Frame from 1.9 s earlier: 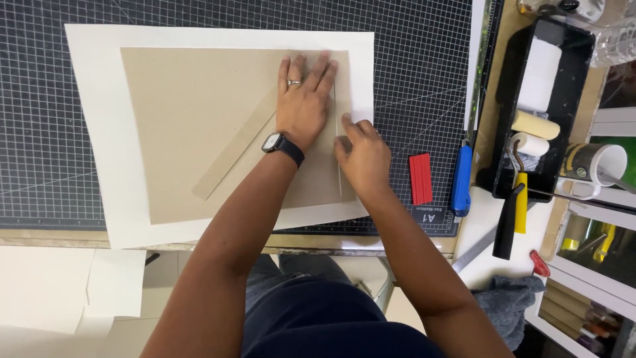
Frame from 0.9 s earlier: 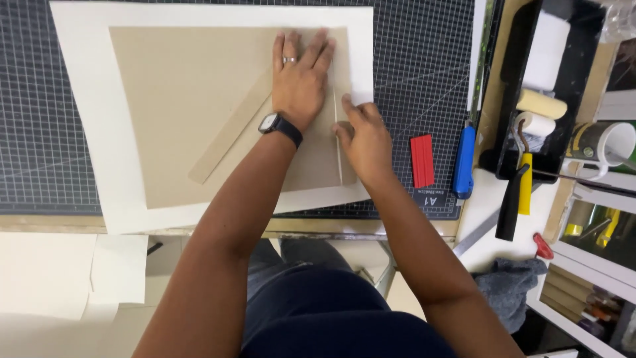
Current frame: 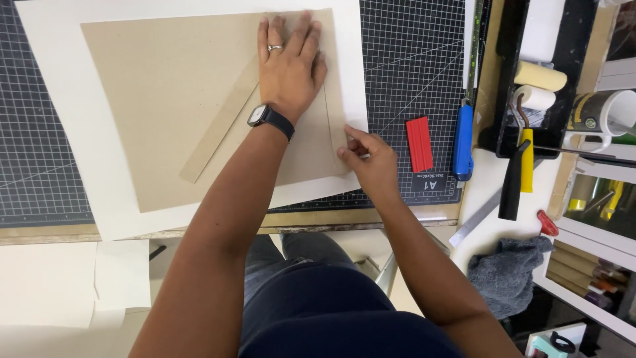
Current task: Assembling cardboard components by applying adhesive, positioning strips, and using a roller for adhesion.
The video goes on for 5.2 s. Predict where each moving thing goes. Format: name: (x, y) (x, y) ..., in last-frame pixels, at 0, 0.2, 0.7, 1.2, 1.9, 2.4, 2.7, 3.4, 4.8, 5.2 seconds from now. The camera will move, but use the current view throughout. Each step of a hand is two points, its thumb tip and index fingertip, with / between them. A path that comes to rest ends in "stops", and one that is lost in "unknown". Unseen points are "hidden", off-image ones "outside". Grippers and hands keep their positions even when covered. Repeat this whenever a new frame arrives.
cardboard panel backed with white paper: (219, 105) (219, 105) (219, 105) (219, 105) (219, 105) (219, 105) (219, 105) (219, 105) (198, 73) (167, 71)
narrow cardboard strip: (335, 94) (334, 95) (333, 97) (333, 93) (333, 93) (333, 93) (333, 93) (333, 93) (221, 175) (53, 109)
narrow cardboard strip: (225, 116) (225, 116) (225, 116) (225, 116) (225, 116) (225, 116) (225, 116) (225, 116) (177, 79) (157, 74)
left hand: (322, 52)/(318, 25) (321, 52)/(318, 25) (324, 69)/(326, 47) (334, 133)/(338, 100) (337, 135)/(334, 100) (338, 134)/(335, 99) (337, 137)/(335, 107) (340, 166)/(347, 158) (146, 79)/(93, 42) (192, 67)/(134, 12)
right hand: (341, 151)/(347, 127) (340, 151)/(347, 127) (337, 153)/(344, 128) (340, 154)/(360, 117) (348, 80)/(344, 63) (323, 44)/(322, 27) (320, 45)/(318, 22) (336, 49)/(310, 20) (289, 109)/(301, 100) (286, 78)/(296, 53)

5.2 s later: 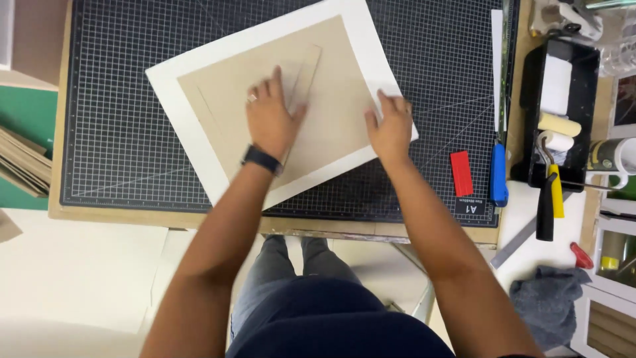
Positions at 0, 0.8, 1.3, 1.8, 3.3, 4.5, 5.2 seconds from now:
narrow cardboard strip: (207, 127) (209, 114) stops
narrow cardboard strip: (298, 104) (371, 133) (396, 104) (379, 104) stops
left hand: (302, 105)/(277, 69) (373, 143)/(348, 112) (361, 70)/(366, 55) (360, 66)/(364, 52) (358, 68)/(366, 51) (372, 93)/(380, 83) (373, 120)/(377, 108)
right hand: (367, 116)/(376, 100) (377, 128)/(379, 114) (388, 103)/(398, 88) (376, 100)/(379, 83) (373, 99)/(375, 83) (379, 149)/(385, 132) (378, 148)/(390, 123)

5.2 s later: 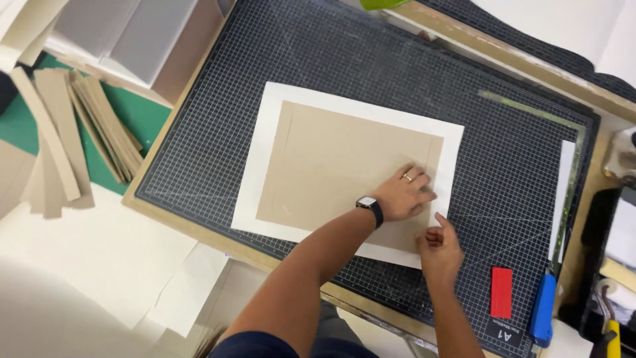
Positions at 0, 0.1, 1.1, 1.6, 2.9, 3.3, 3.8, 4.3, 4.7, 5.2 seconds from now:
cardboard panel backed with white paper: (348, 175) (348, 175) (348, 175) (348, 175) (348, 175) (352, 171) (350, 176) (366, 162) (356, 161) (356, 161)
red plastic squeegee: (501, 292) (501, 292) (501, 292) (501, 292) (501, 292) (501, 292) (501, 292) (504, 287) (507, 282) (432, 241)
left hand: (422, 207)/(429, 197) (422, 209)/(427, 198) (428, 213)/(433, 195) (424, 217)/(432, 200) (340, 168)/(358, 155) (294, 121)/(309, 70) (287, 107)/(290, 92) (238, 167)/(246, 158) (355, 216)/(369, 201) (423, 198)/(427, 171)
right hand: (419, 235)/(438, 216) (418, 236)/(436, 217) (434, 164)/(431, 148) (436, 162)/(431, 141) (457, 143)/(464, 124) (437, 147)/(439, 107) (449, 153)/(453, 141) (542, 284)/(516, 258) (499, 287)/(527, 285) (433, 252)/(436, 235)

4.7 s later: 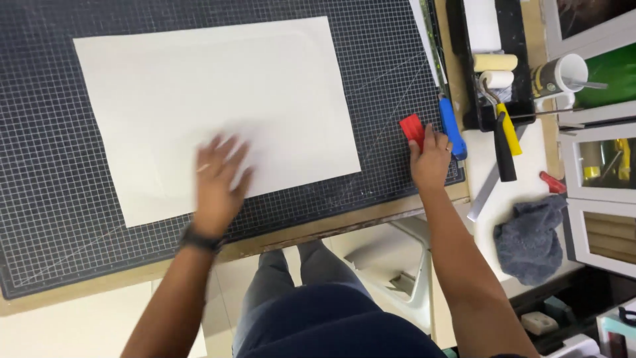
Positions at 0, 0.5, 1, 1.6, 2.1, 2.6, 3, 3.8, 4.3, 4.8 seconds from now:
red plastic squeegee: (414, 133) (337, 142) (304, 20) (330, 153) (353, 143) (347, 136) (333, 72) (324, 114) (299, 22) (299, 30)
left hand: (250, 167)/(249, 146) (304, 107)/(291, 79) (301, 104)/(289, 76) (304, 108)/(297, 80) (313, 109)/(300, 83) (310, 106)/(307, 78) (310, 108)/(305, 80) (303, 105)/(294, 78) stops
right hand: (412, 141)/(430, 125) (345, 149)/(337, 134) (313, 28)/(307, 9) (341, 152)/(333, 145) (351, 149)/(367, 126) (342, 144)/(357, 129) (326, 82)/(343, 61) (331, 119)/(323, 102) (315, 26)/(299, 8) (310, 32)/(295, 16)

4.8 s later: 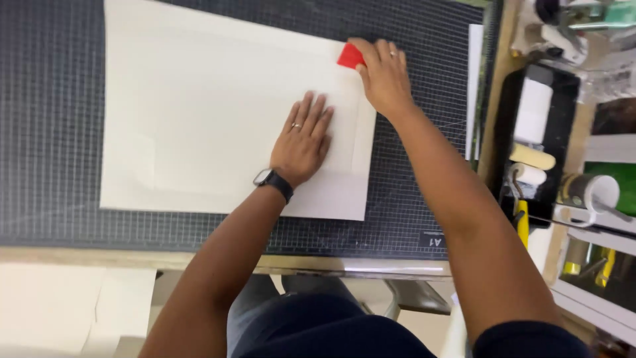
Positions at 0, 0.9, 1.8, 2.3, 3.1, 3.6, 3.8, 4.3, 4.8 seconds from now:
cardboard panel backed with white paper: (238, 119) (238, 119) (238, 125) (234, 123) (227, 166) stops
red plastic squeegee: (352, 57) (337, 201) (339, 150) (325, 80) (249, 106) (206, 51) (281, 140) (293, 85) (268, 39)
left hand: (329, 134)/(331, 106) (331, 137)/(341, 113) (175, 172)/(132, 150) (247, 185)/(206, 159) (242, 142)/(218, 112) (234, 143)/(213, 112) (235, 144)/(222, 112) (243, 137)/(230, 112) (243, 133)/(225, 109)
right hand: (363, 64)/(353, 43) (355, 202)/(340, 196) (338, 166)/(342, 136) (312, 95)/(326, 59) (256, 115)/(244, 91) (219, 58)/(199, 31) (293, 143)/(280, 130) (303, 95)/(298, 75) (279, 45)/(269, 28)

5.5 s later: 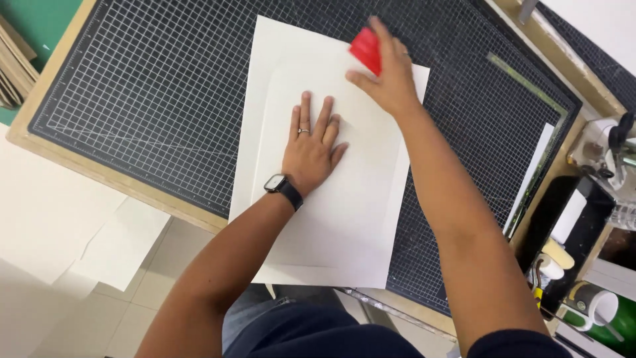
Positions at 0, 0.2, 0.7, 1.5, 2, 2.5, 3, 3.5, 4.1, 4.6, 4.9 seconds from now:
cardboard panel backed with white paper: (324, 164) (321, 158) (278, 148) (265, 160) stops
red plastic squeegee: (367, 50) (405, 76) (410, 201) (356, 68) (363, 82) (355, 98) (362, 121) (347, 63) (349, 80) (363, 175) (374, 216)
left hand: (347, 144)/(337, 116) (349, 143)/(346, 106) (328, 143)/(340, 119) (344, 144)/(339, 98) (344, 142)/(339, 98) (342, 145)/(337, 102) (345, 143)/(337, 99) (343, 145)/(335, 102) (343, 144)/(334, 102) (337, 137)/(336, 104) (337, 136)/(337, 107)
right hand: (346, 74)/(373, 20) (406, 85)/(408, 62) (402, 203)/(405, 182) (358, 71)/(358, 57) (365, 87)/(364, 72) (353, 105)/(360, 91) (370, 123)/(364, 115) (352, 68)/(355, 54) (354, 83)/(356, 72) (369, 176)/(370, 169) (382, 214)/(382, 211)

